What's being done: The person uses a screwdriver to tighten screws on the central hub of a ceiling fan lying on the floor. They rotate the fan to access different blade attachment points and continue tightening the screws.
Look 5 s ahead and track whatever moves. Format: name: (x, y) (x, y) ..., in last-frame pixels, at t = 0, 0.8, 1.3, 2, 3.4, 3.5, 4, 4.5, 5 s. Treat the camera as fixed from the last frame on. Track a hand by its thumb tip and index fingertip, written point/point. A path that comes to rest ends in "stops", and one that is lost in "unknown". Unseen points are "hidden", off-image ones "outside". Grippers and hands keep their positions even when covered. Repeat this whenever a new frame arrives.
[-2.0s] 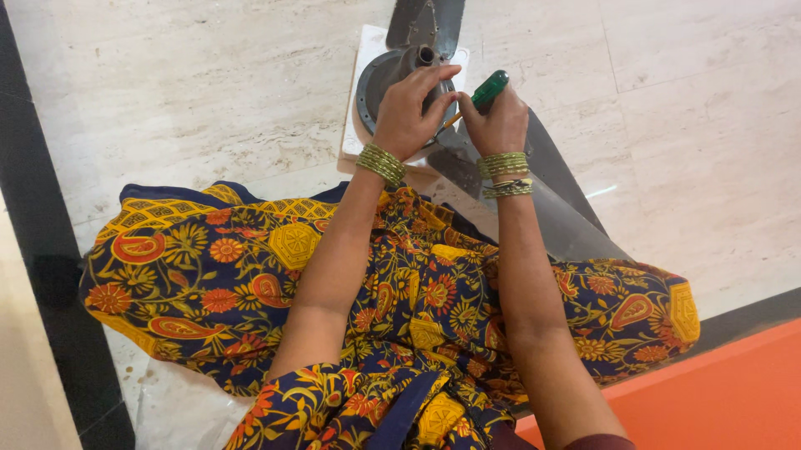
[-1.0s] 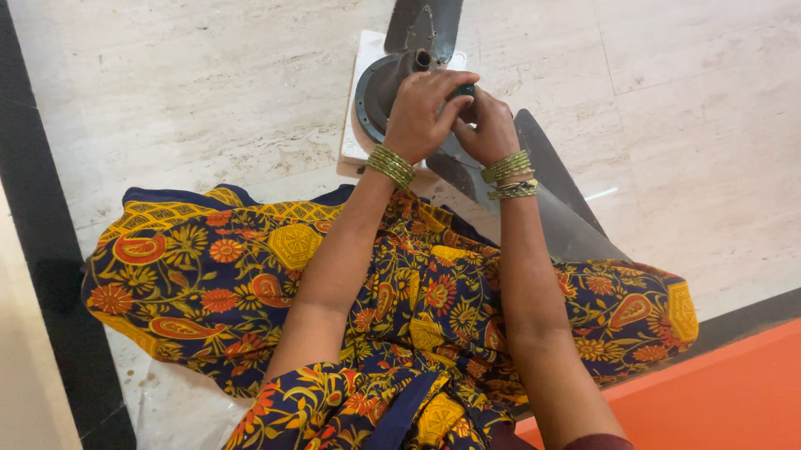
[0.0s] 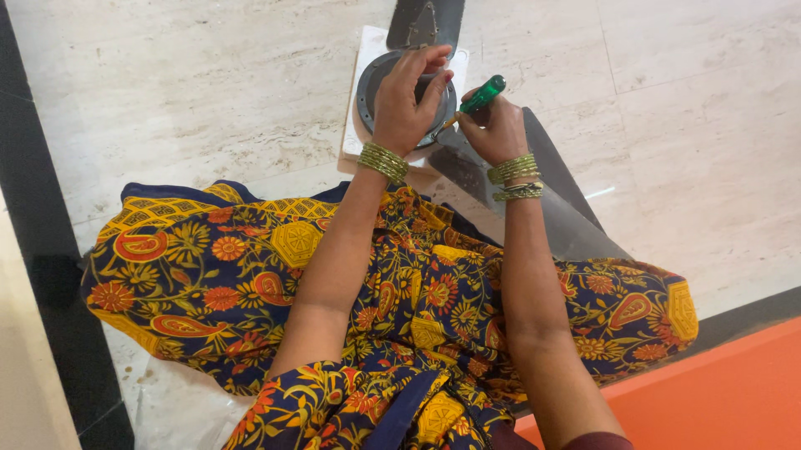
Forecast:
green-handled screwdriver: (473, 103) (473, 105) (473, 99) (462, 94) (459, 95) (462, 97) (459, 94) (463, 97) (451, 92)
left hand: (449, 77)/(446, 49) (450, 77)/(447, 49) (473, 105)/(488, 76) (474, 93)/(486, 67) (474, 95)/(484, 71) (471, 98)/(486, 72) (476, 96)/(474, 75) (471, 97)/(484, 81) (473, 90)/(464, 74)
right hand: (459, 116)/(469, 102) (458, 117)/(464, 104) (462, 121)/(469, 113) (459, 117)/(461, 115) (456, 107)/(460, 101) (458, 106)/(461, 100) (466, 104)/(467, 81) (458, 108)/(461, 97) (456, 110)/(460, 71)

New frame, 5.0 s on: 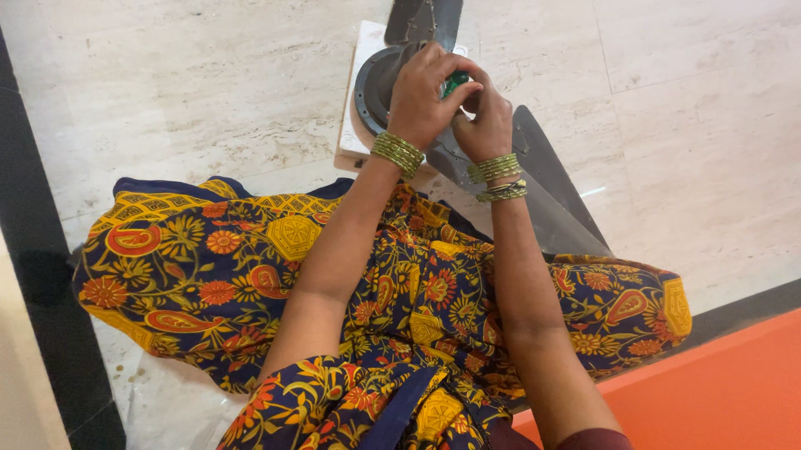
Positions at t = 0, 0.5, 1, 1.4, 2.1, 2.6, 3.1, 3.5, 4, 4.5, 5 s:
left hand: (477, 84)/(467, 68) (471, 86)/(482, 62) (470, 95)/(487, 74) (476, 88)/(466, 69) (470, 88)/(473, 66) (466, 94)/(484, 66) (465, 93)/(479, 62) (473, 92)/(463, 66) (462, 91)/(464, 65) (464, 88)/(466, 63) (464, 90)/(458, 61)

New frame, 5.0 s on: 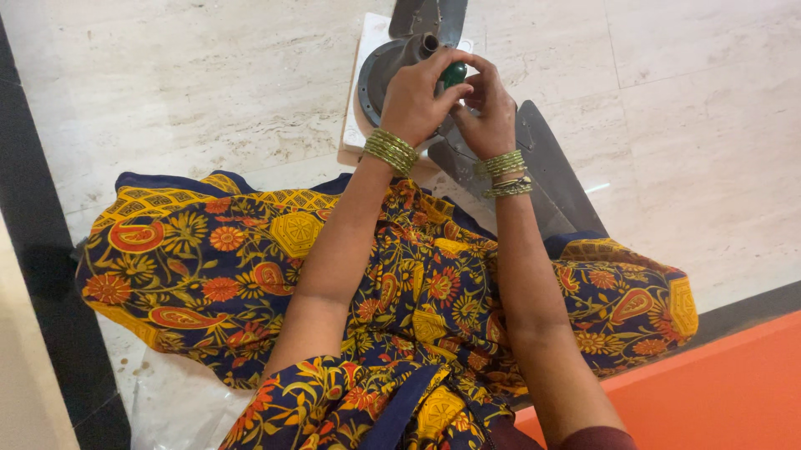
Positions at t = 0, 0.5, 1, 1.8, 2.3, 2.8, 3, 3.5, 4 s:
left hand: (470, 87)/(465, 58) (475, 89)/(462, 64) (476, 93)/(466, 67) (476, 91)/(460, 71) (474, 92)/(461, 67) (469, 91)/(456, 69) (472, 92)/(459, 71) (468, 89)/(454, 74) (470, 86)/(454, 67)
right hand: (451, 100)/(467, 58) (460, 100)/(465, 52) (467, 106)/(469, 48) (459, 98)/(468, 42) (468, 105)/(465, 51) (463, 102)/(467, 47) (461, 98)/(464, 42) (454, 121)/(461, 71) (446, 134)/(450, 123)

